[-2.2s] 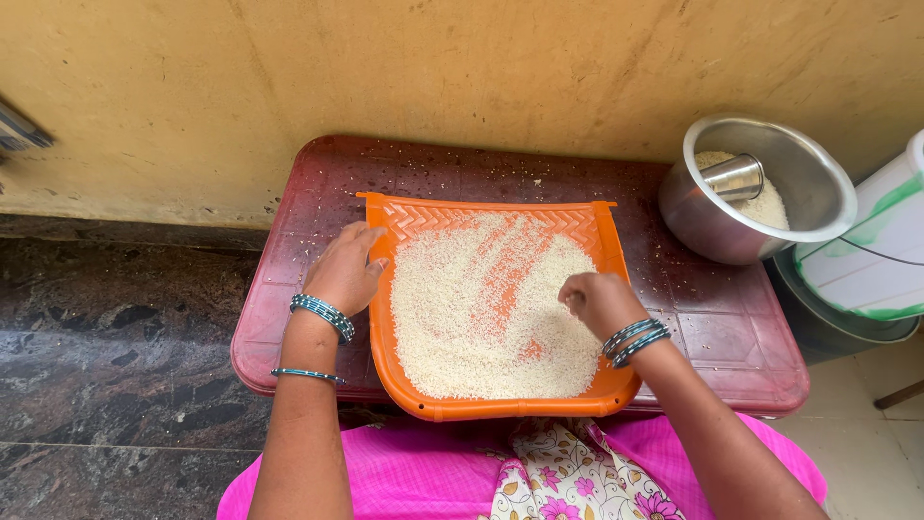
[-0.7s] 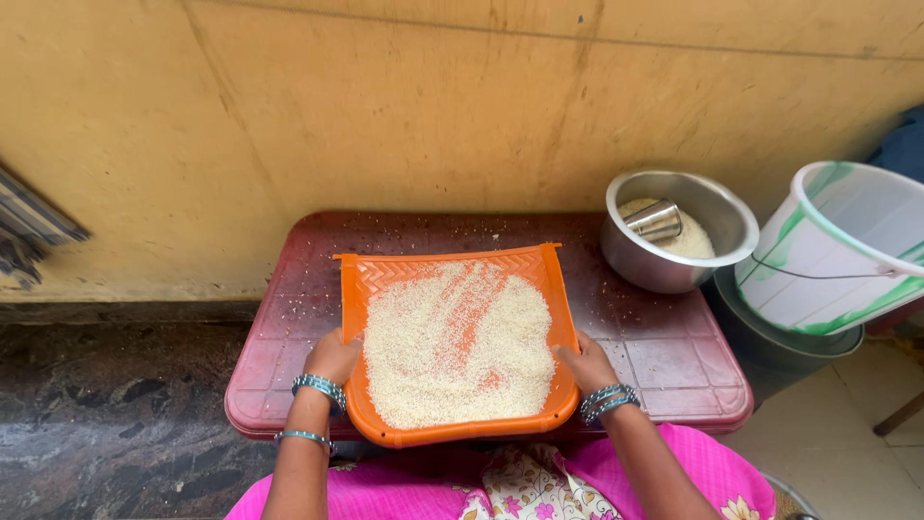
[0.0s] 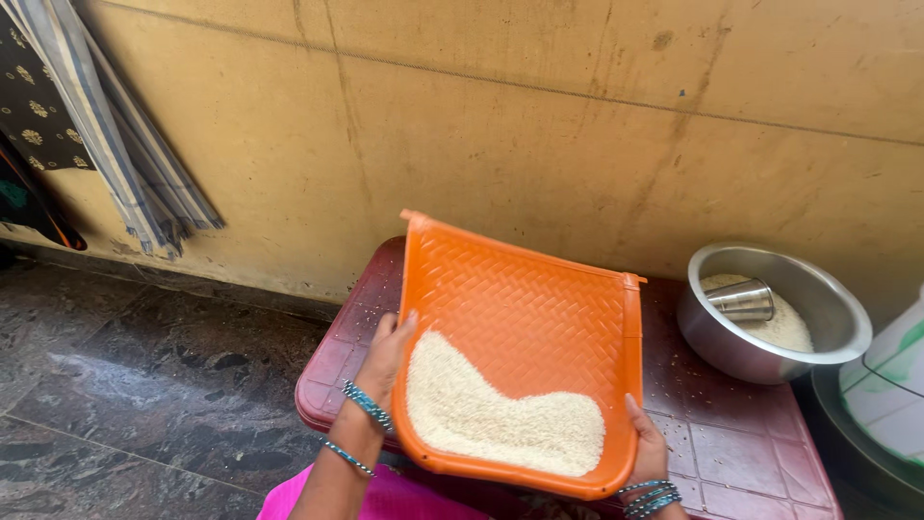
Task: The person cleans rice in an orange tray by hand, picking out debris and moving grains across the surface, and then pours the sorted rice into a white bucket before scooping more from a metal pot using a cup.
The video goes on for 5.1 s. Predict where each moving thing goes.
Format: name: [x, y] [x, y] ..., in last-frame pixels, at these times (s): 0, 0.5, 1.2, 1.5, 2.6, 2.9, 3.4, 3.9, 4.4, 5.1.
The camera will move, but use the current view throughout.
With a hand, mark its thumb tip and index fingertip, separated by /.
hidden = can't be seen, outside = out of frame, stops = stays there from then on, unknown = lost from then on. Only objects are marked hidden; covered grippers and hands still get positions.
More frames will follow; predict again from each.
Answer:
orange plastic winnowing tray: [517, 364] [517, 328] [520, 352] [499, 349] [389, 241] [361, 250] [250, 273] [240, 273] [234, 268] [234, 240]
white and green plastic bucket: [891, 387] [891, 387] [891, 387] [891, 387] outside outside [599, 202] [595, 183] [593, 259] [560, 286]
left hand: [413, 315]/[418, 319] [428, 346]/[481, 346] [409, 354]/[432, 350] [391, 361]/[416, 342] [325, 293]/[331, 261] [269, 332]/[278, 288] [147, 383]/[163, 320] [128, 375]/[144, 316] [132, 357]/[139, 305] [126, 369]/[122, 309]
right hand: [630, 398]/[604, 391] [618, 398]/[601, 386] [633, 395]/[623, 383] [733, 367]/[705, 353] outside outside [619, 306]/[627, 317] [617, 285]/[627, 305] [695, 277]/[718, 259] [656, 303]/[667, 287]

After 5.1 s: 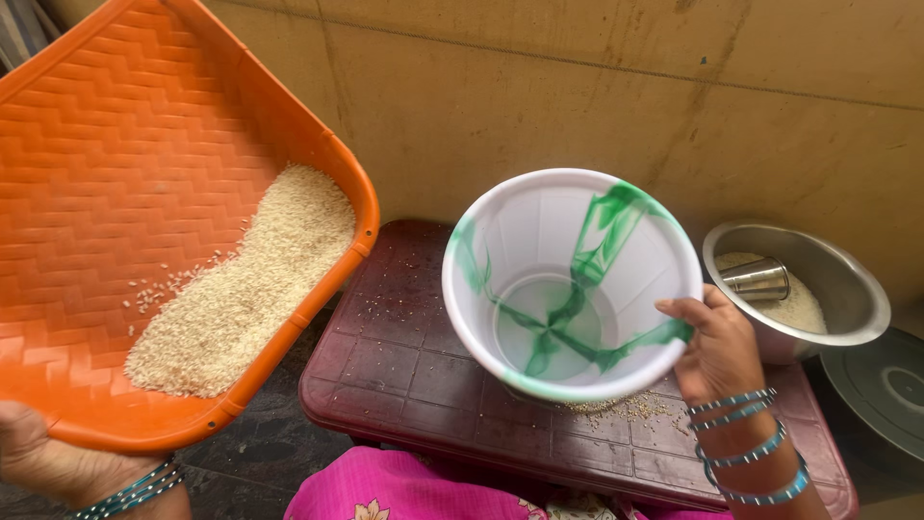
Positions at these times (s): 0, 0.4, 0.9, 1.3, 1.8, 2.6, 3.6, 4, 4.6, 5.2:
orange plastic winnowing tray: [166, 231] [166, 205] [440, 179] [543, 83] [555, 77] [614, 21] outside outside outside [404, 45]
white and green plastic bucket: [567, 289] [531, 287] [578, 368] [578, 368] [578, 368] [578, 368] [578, 368] [578, 368] [581, 319] outside
left hand: [1, 408]/[13, 320] outside [238, 179]/[306, 145] [385, 73]/[391, 83] [408, 46]/[407, 46] outside outside [399, 9]/outside [329, 12]/outside [259, 121]/[224, 90]
right hand: [667, 304]/[677, 286] [630, 267]/[626, 277] [609, 173]/[575, 175] [653, 178]/[627, 168] [654, 180]/[630, 185] [661, 171]/[629, 167] [582, 200]/[578, 199] [547, 216]/[578, 140] [549, 361]/[555, 338] outside

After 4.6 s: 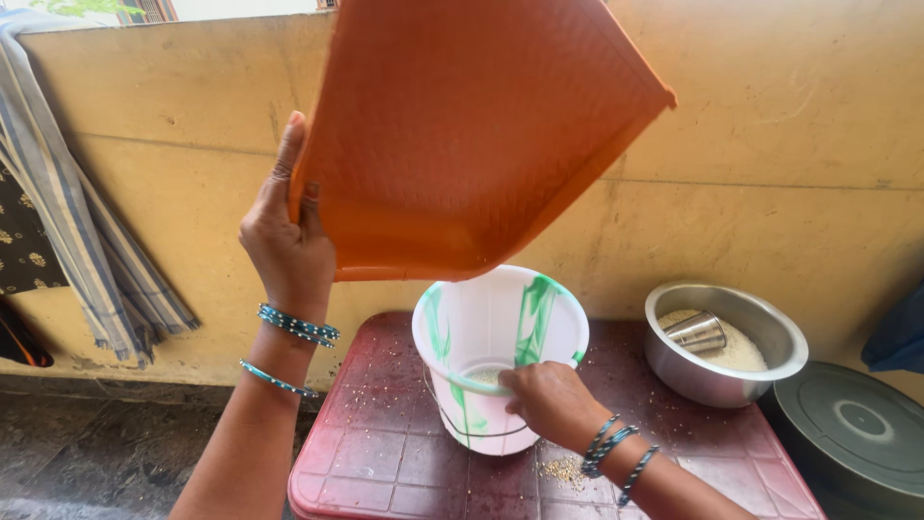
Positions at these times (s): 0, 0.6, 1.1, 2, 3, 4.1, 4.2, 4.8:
orange plastic winnowing tray: [469, 130] [362, 183] [445, 351] [475, 416] [500, 393] stops
white and green plastic bucket: [498, 358] [761, 345] outside [815, 381] stops
small steel cup: [696, 334] [696, 334] [696, 334] [696, 334] [688, 317] [707, 322] [716, 312] [582, 350]
left hand: [313, 174]/[292, 120] [261, 242]/[237, 222] [390, 396]/[388, 370] [413, 437]/[404, 418] [652, 333]/[628, 328] [650, 314]/[653, 322] [642, 311]/[642, 318] [443, 377]/[436, 356]
right hand: [507, 419]/[510, 398] [783, 425]/[800, 401] outside [724, 330]/[723, 326] [693, 349]/[709, 318] [703, 358]/[708, 311] [706, 350]/[713, 305] [596, 379]/[582, 334]

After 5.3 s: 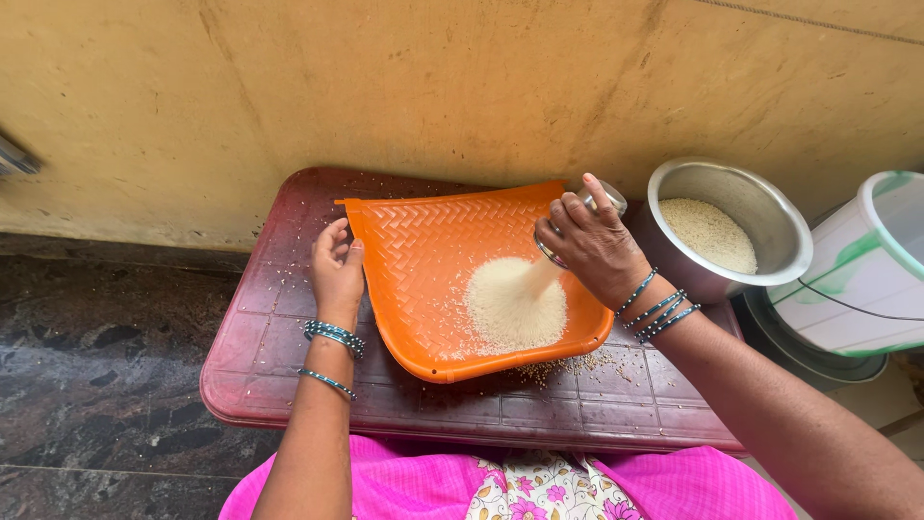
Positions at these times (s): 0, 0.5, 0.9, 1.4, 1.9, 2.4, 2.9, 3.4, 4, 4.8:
orange plastic winnowing tray: [479, 282] [479, 282] [485, 277] [478, 287] [517, 315] [483, 336] [487, 340] [481, 347] [489, 330] [488, 235]
small steel cup: [580, 224] [716, 186] [707, 231] stops
left hand: [360, 245]/[346, 222] [364, 250]/[340, 224] [377, 248]/[355, 250] [340, 255]/[356, 253] [371, 275]/[403, 269] [336, 287]/[387, 286] [339, 283]/[383, 277] [331, 304]/[375, 297] [342, 280]/[376, 271] [281, 226]/[344, 210]
right hand: [562, 243]/[547, 220] [723, 205]/[743, 165] [600, 255]/[600, 252] [594, 298]/[575, 295] [627, 299]/[596, 288] [617, 336]/[579, 316] [632, 336]/[585, 319] [617, 342]/[575, 327] [635, 315]/[591, 295] [663, 273]/[600, 254]

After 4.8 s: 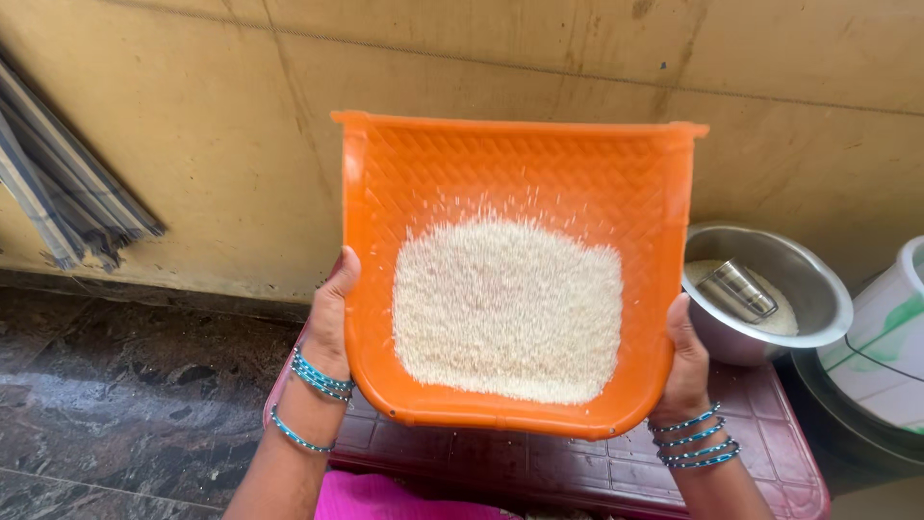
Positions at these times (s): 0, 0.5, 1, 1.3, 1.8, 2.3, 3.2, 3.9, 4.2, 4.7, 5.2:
orange plastic winnowing tray: [513, 274] [524, 269] [506, 364] [513, 370] [512, 378] stops
left hand: [351, 263]/[399, 254] [375, 237]/[411, 230] [402, 334]/[418, 345] [413, 346]/[407, 364] [446, 304]/[450, 294] [443, 308]/[450, 304] [464, 319]/[471, 316] [463, 330]/[469, 326] [461, 330]/[466, 326] [474, 336]/[481, 334] [447, 310]/[449, 304]
right hand: [674, 312]/[618, 295] [693, 287]/[639, 269] [628, 356]/[592, 356] [627, 360]/[607, 358] [641, 332]/[641, 326] [621, 353]/[632, 336] [574, 367]/[569, 361] [570, 391]/[568, 383] [593, 338]/[597, 333] [569, 330]/[557, 327] [579, 311]/[564, 304]

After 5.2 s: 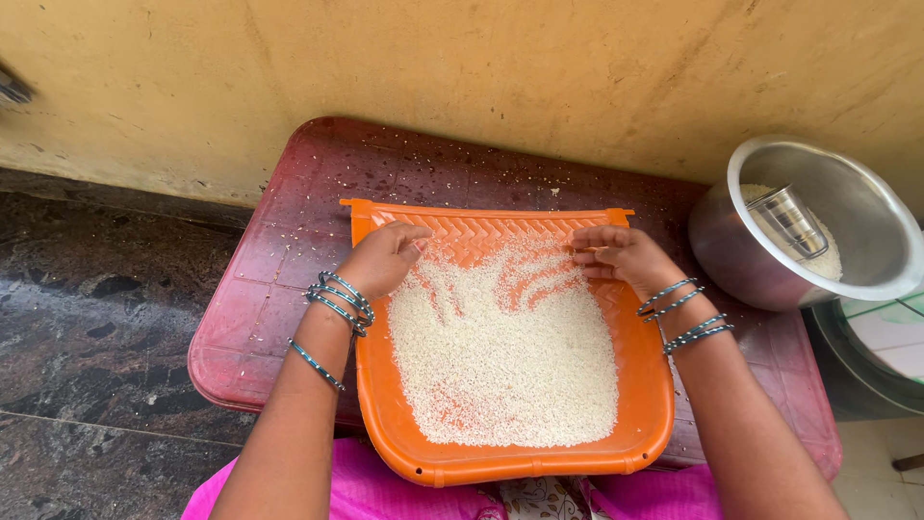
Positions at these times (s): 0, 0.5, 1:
left hand: [425, 246]/[428, 236] [472, 336]/[480, 323] [413, 253]/[423, 242]
right hand: [591, 252]/[573, 241] [589, 266]/[573, 257] [479, 317]/[458, 320]

